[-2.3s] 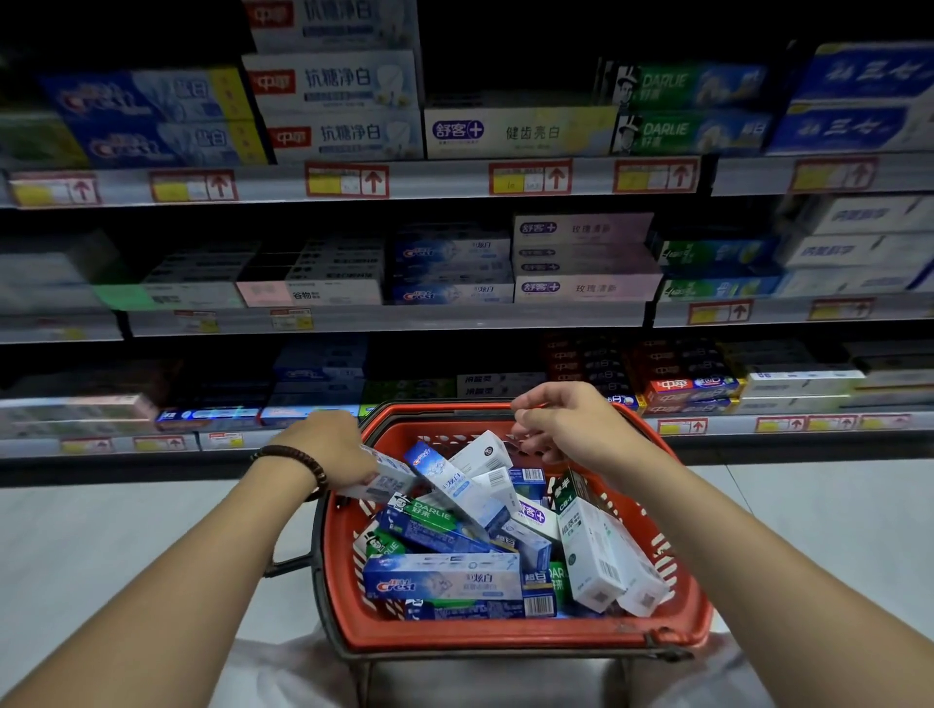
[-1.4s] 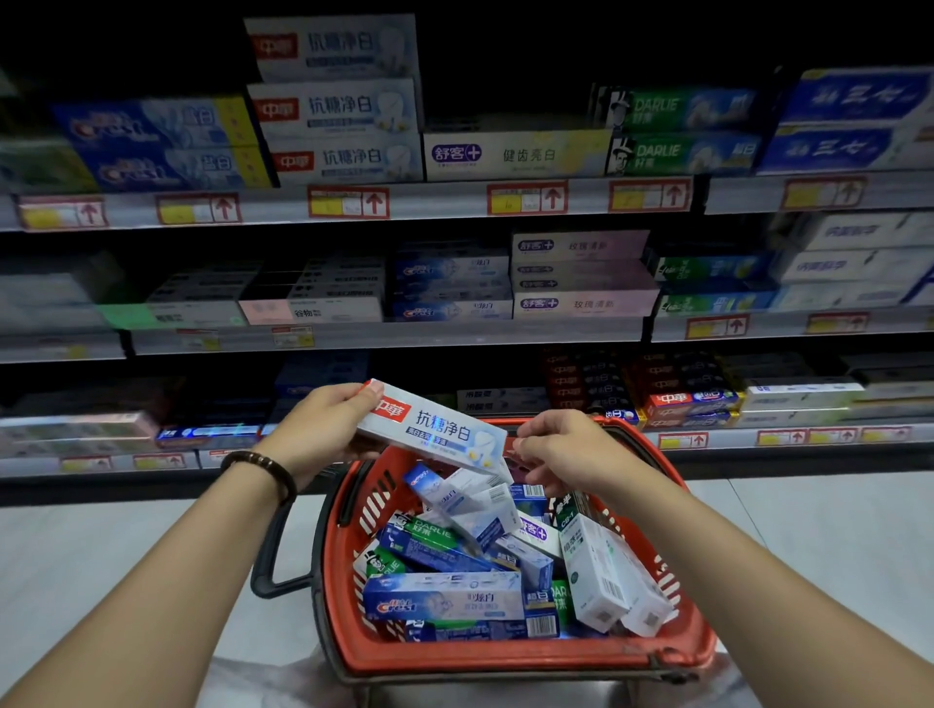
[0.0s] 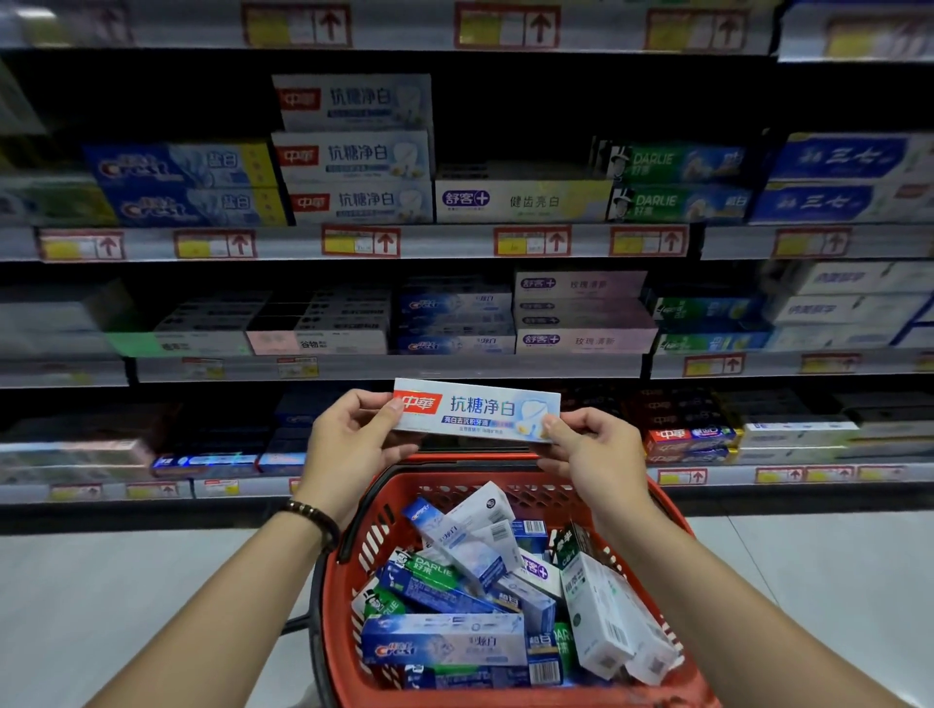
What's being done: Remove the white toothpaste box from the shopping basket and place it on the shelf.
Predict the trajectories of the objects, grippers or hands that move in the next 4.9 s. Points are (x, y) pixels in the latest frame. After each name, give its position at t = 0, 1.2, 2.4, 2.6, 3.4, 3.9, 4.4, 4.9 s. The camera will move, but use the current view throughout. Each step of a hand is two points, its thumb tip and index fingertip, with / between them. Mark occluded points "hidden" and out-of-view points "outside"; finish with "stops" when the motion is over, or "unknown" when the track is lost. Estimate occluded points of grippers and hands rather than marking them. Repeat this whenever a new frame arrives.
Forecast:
white Zhonghua toothpaste box: (476, 410) (430, 286) (354, 106) (349, 99) stops
left hand: (397, 406)/(398, 409) (338, 285)/(335, 267) (283, 120)/(262, 93) (281, 114)/(254, 85) (291, 142)/(271, 102) (296, 141)/(271, 102) (295, 167)/(266, 125) (310, 189)/(275, 159)
right hand: (550, 418)/(548, 427) (511, 312)/(512, 303) (437, 126)/(440, 96) (435, 128)/(430, 95) (423, 144)/(439, 103) (420, 147)/(417, 112) (422, 158)/(419, 119) (433, 165)/(442, 126)

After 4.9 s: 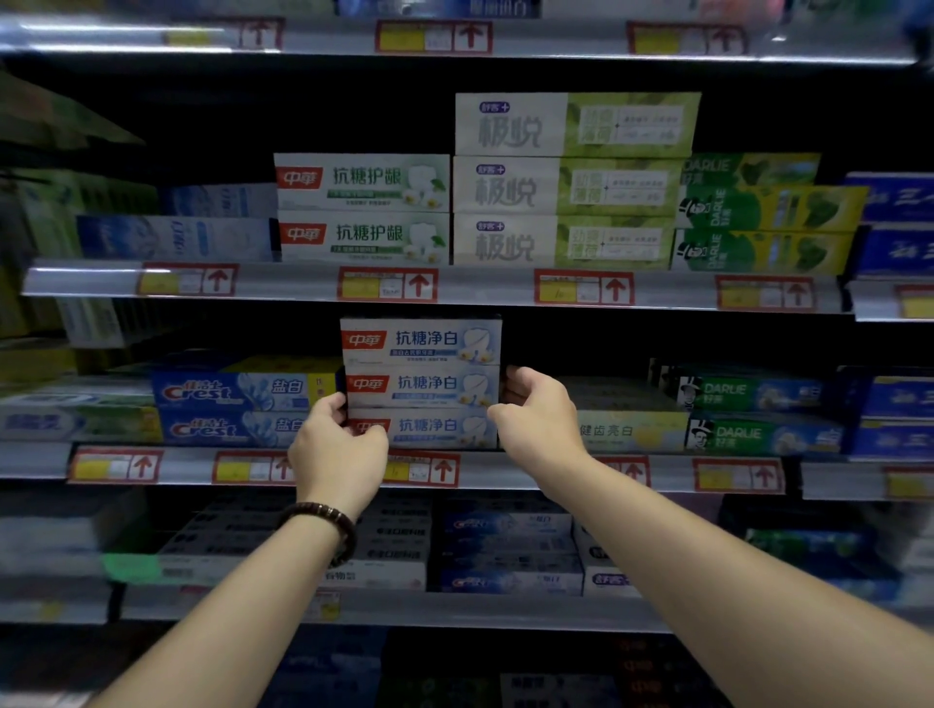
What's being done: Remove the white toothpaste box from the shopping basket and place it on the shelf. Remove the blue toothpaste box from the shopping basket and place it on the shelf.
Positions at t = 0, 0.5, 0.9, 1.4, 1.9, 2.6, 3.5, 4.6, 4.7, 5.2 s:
left hand: (374, 423)/(341, 391) (391, 421)/(351, 392) (394, 423)/(352, 391) (422, 435)/(407, 409) (484, 478)/(478, 459) (548, 674)/(546, 651) outside outside outside outside
right hand: (505, 402)/(513, 362) (500, 412)/(506, 369) (502, 408)/(517, 367) (518, 423)/(526, 390) (565, 481)/(566, 449) (641, 684)/(634, 645) outside outside outside outside

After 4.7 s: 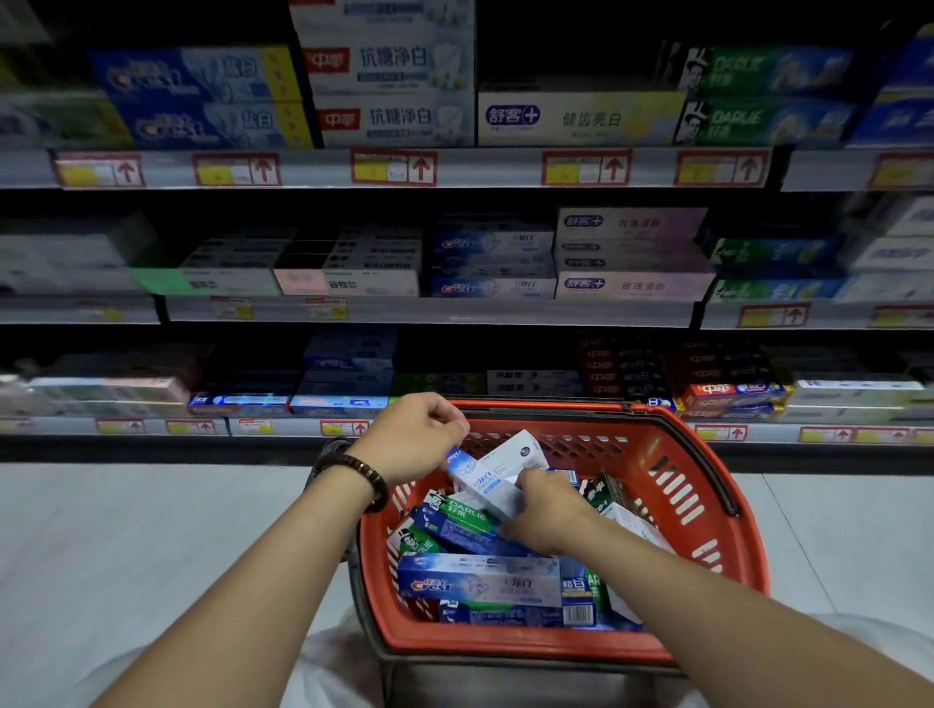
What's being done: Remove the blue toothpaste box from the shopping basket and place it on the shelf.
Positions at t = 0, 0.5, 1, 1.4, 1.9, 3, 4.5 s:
blue Crest toothpaste box: (489, 486) (488, 479) (506, 444) (528, 435) (555, 398) (562, 377) (532, 302)
left hand: (464, 419)/(465, 426) (456, 412)/(457, 418) (435, 426)/(425, 403) (444, 468)/(446, 410) (459, 422)/(465, 371) (469, 365)/(475, 368) (459, 324)/(445, 299)
right hand: (502, 528)/(521, 501) (516, 506)/(529, 466) (564, 477)/(553, 439) (587, 466)/(574, 421) (614, 436)/(607, 382) (632, 380)/(629, 365) (618, 301)/(626, 294)

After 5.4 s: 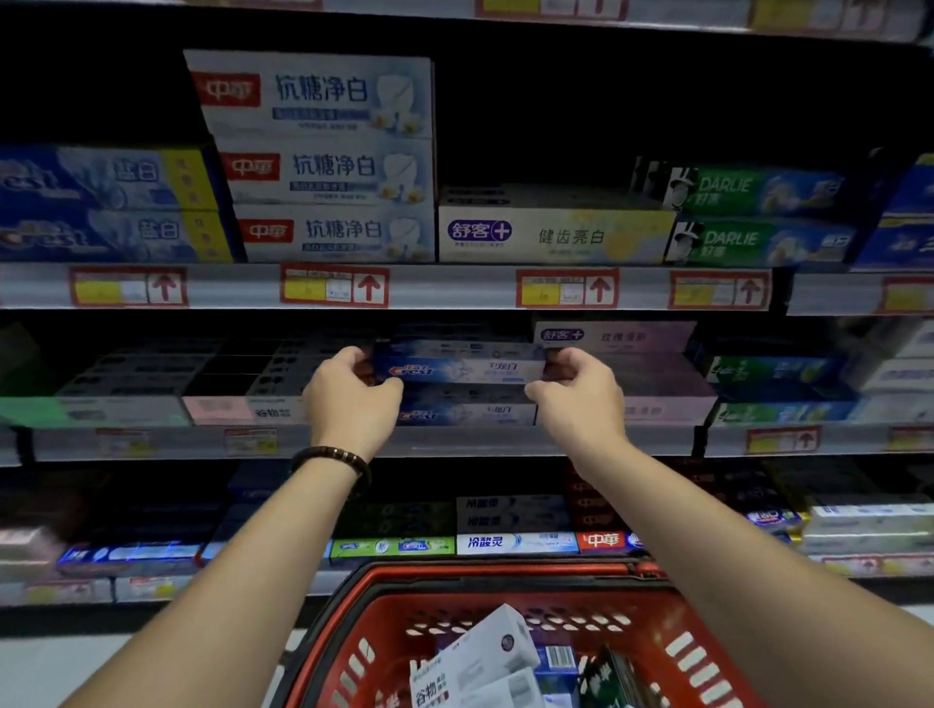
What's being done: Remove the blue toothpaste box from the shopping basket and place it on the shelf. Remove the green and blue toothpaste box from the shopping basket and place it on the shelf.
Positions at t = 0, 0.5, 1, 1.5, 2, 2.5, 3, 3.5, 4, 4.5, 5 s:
left hand: (395, 371)/(364, 346) (399, 377)/(379, 395) (409, 387)/(389, 399) (409, 385)/(389, 396) (402, 374)/(379, 382) (431, 387)/(419, 381) (450, 426)/(442, 425) (474, 520)/(466, 516) (470, 605)/(466, 599) outside/(453, 706) outside
right hand: (536, 384)/(545, 359) (542, 395)/(548, 394) (532, 396)/(541, 394) (529, 389)/(536, 386) (541, 386)/(545, 381) (546, 404)/(542, 388) (567, 438)/(562, 429) (607, 543)/(595, 536) (607, 630)/(595, 631) (583, 690)/(573, 697) outside

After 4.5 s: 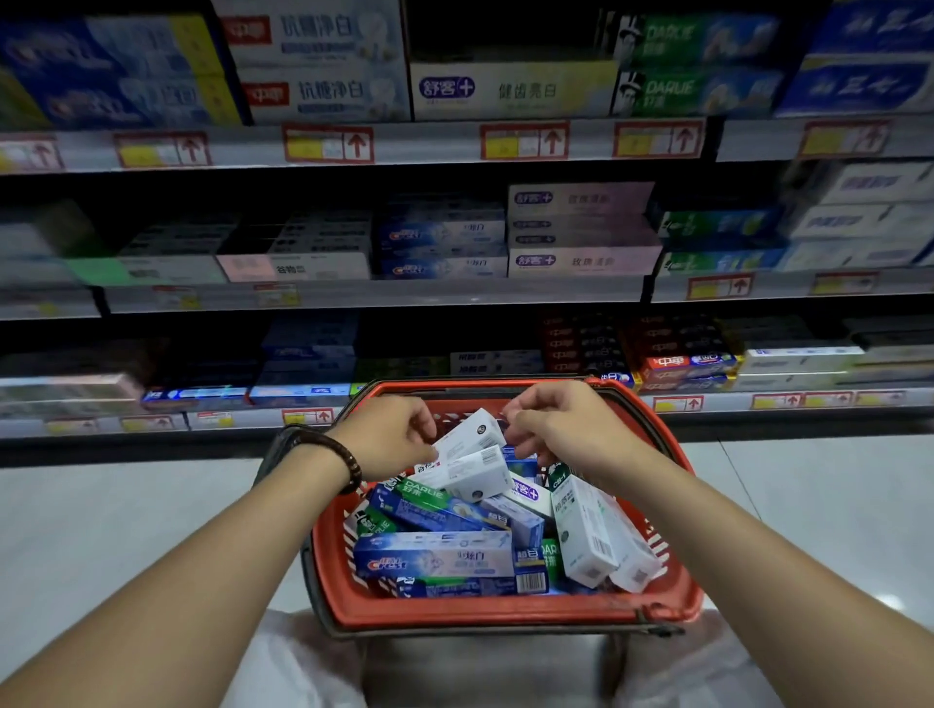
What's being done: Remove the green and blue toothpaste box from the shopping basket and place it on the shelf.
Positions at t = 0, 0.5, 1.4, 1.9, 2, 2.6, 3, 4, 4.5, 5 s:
green and blue Darlie toothpaste box: (435, 508) (437, 508) (441, 484) (462, 418) (469, 406) (480, 368) (484, 343) (536, 293) (580, 272) (623, 251)
left hand: (440, 451)/(434, 438) (400, 523)/(422, 473) (401, 486)/(410, 451) (418, 429)/(428, 395) (423, 420)/(430, 385) (427, 389)/(434, 346) (430, 370)/(418, 304) (465, 303)/(444, 288) (497, 289)/(484, 273) (528, 264)/(523, 250)
right hand: (516, 418)/(510, 422) (518, 430)/(512, 437) (527, 420)/(520, 428) (532, 425)/(532, 424) (534, 424)/(538, 417) (551, 375)/(548, 371) (563, 356)/(559, 346) (625, 314)/(626, 315) (678, 288)/(676, 299) (726, 267)/(723, 264)

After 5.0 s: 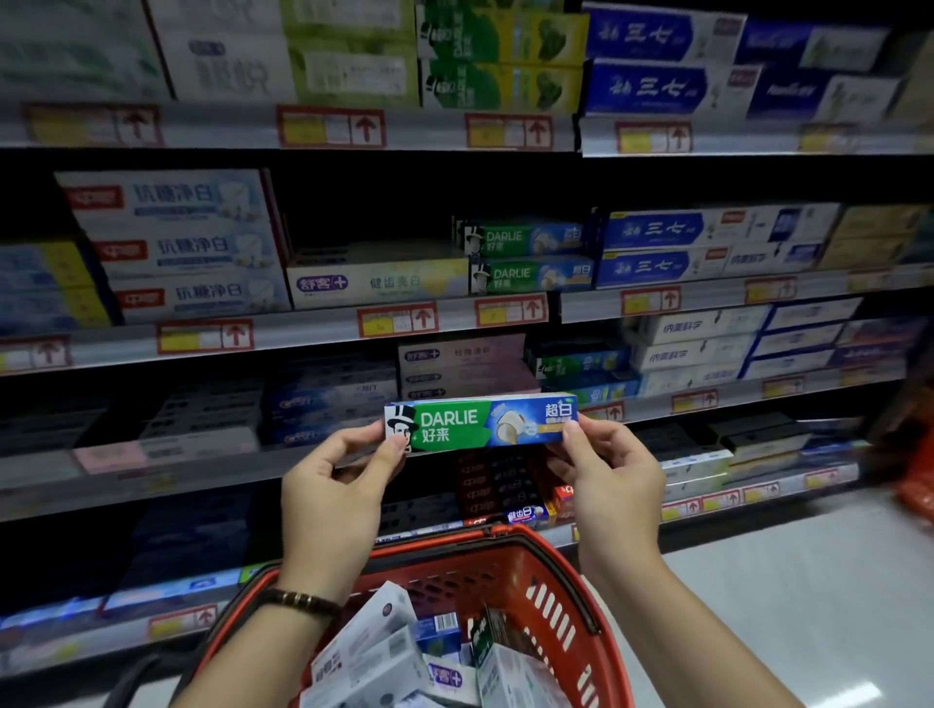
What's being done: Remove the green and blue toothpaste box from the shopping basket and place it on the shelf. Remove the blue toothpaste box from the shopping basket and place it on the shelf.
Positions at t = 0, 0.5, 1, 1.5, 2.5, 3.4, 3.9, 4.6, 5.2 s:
green and blue Darlie toothpaste box: (482, 422) (520, 356) (533, 289) (544, 253) (538, 237) stops
left hand: (395, 444)/(390, 431) (433, 363)/(428, 352) (465, 298)/(452, 276) (492, 277)/(471, 231) (511, 285)/(463, 238) (517, 289)/(469, 244) (503, 281)/(468, 236) (448, 331)/(431, 306) (341, 476)/(336, 453)
right hand: (572, 426)/(569, 424) (601, 364)/(609, 348) (604, 298)/(611, 286) (608, 253)/(614, 244) (600, 239)/(602, 237) (586, 255)/(604, 237) (587, 265)/(596, 255) (532, 307)/(538, 300) (438, 453)/(436, 447)

